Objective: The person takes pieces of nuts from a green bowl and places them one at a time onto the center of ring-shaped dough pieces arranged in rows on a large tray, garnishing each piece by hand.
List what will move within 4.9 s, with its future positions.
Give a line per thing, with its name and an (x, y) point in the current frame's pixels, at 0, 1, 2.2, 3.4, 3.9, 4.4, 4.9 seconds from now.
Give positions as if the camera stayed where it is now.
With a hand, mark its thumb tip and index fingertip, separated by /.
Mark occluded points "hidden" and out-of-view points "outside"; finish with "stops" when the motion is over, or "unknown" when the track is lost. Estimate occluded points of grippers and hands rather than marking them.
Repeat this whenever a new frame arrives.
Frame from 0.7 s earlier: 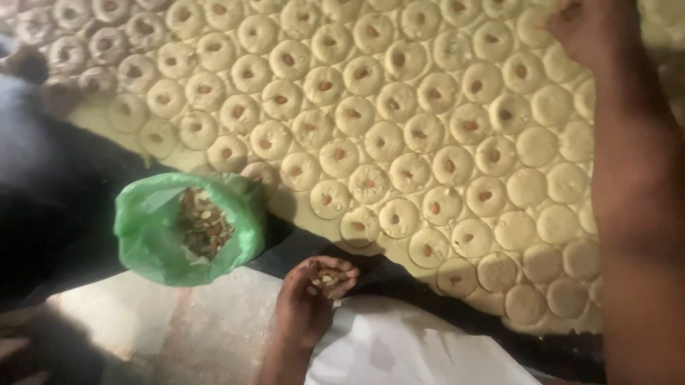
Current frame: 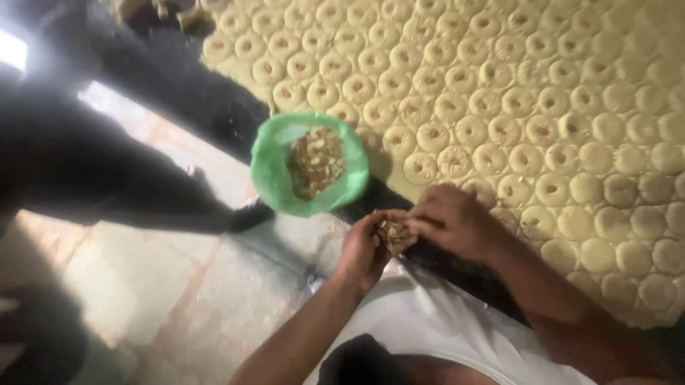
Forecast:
handful of sliced nuts: (393, 234) (377, 232) (400, 241) (400, 248) (402, 234) (413, 219) (393, 241)
left hand: (380, 210)/(404, 213) (365, 208)/(386, 215) (389, 219)/(412, 222) (389, 223)/(409, 233) (391, 216)/(409, 222) (397, 209)/(418, 208) (382, 224)/(403, 218)
right hand: (418, 225)/(417, 216) (598, 78)/(606, 78) (433, 241)/(432, 231) (474, 196)/(473, 184) unknown

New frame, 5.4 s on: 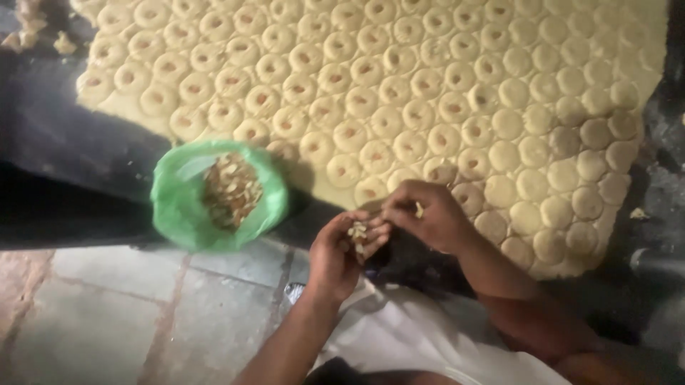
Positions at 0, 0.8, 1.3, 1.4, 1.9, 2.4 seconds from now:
handful of sliced nuts: (359, 235) (356, 230) (357, 221) (351, 224) (353, 234) hidden
left hand: (348, 219)/(364, 217) (343, 219)/(358, 216) (340, 208)/(355, 198) (337, 211)/(355, 199) (329, 225)/(356, 212) (347, 228)/(372, 220)

